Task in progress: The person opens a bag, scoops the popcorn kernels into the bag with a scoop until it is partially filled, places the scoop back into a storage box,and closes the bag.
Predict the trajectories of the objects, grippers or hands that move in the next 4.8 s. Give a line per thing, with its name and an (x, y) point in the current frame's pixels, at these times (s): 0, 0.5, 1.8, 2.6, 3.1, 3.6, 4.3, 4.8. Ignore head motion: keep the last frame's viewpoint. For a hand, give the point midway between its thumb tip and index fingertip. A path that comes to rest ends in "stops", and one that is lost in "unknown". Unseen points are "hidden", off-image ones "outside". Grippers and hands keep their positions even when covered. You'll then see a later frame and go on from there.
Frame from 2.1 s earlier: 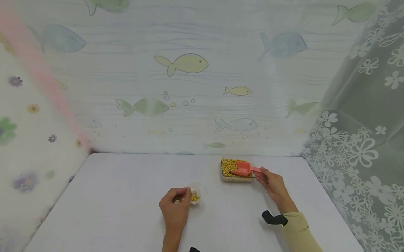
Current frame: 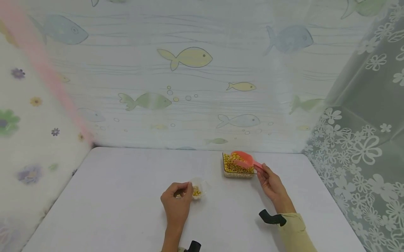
pink plastic scoop: (245, 160) (246, 158) (228, 178) (213, 184) (210, 185) (209, 184) (205, 183) (204, 183)
right hand: (260, 163) (261, 163) (244, 177) (230, 182) (227, 181) (225, 178) (218, 175) (214, 175)

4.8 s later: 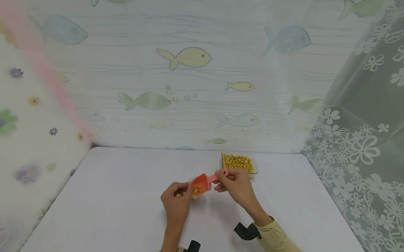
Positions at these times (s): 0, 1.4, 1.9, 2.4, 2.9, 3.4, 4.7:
pink plastic scoop: (203, 183) (224, 180) (249, 168) (256, 164) (251, 164) (249, 166) (249, 162)
right hand: (213, 175) (241, 176) (266, 166) (267, 160) (263, 158) (262, 161) (265, 164)

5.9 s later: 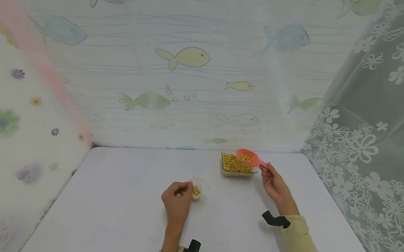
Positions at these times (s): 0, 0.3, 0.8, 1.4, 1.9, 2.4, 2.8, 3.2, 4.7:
pink plastic scoop: (250, 158) (245, 163) (228, 174) (210, 185) (210, 184) (209, 183) (208, 184) (205, 183) (210, 183)
right hand: (265, 163) (260, 166) (245, 174) (229, 181) (228, 179) (227, 179) (224, 178) (218, 176) (226, 176)

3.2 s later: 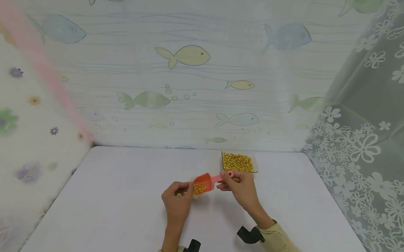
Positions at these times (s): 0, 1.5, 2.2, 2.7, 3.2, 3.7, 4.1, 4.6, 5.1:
pink plastic scoop: (205, 183) (211, 183) (236, 169) (252, 161) (250, 161) (247, 163) (247, 164) (246, 164) (245, 161)
right hand: (218, 176) (226, 176) (255, 168) (266, 161) (260, 158) (259, 160) (260, 163) stops

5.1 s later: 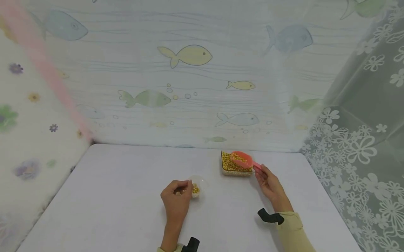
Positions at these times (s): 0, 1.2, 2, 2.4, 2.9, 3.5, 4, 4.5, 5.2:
pink plastic scoop: (244, 160) (241, 161) (227, 174) (222, 180) (217, 184) (213, 181) (209, 179) (207, 181) (211, 182)
right hand: (259, 165) (255, 166) (243, 175) (239, 179) (233, 182) (231, 179) (226, 175) (219, 177) (227, 178)

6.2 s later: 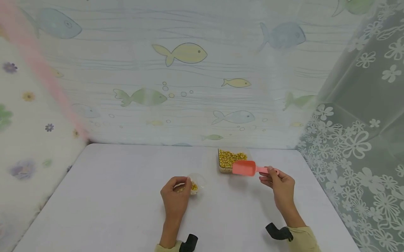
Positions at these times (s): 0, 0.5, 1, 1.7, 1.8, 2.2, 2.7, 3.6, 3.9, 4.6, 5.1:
pink plastic scoop: (247, 168) (248, 161) (245, 160) (242, 162) (242, 162) (242, 162) (241, 160) (244, 156) (243, 159) (232, 174) (218, 186)
right hand: (265, 167) (263, 159) (255, 155) (255, 160) (255, 160) (255, 161) (256, 163) (259, 163) (258, 165) (248, 177) (234, 185)

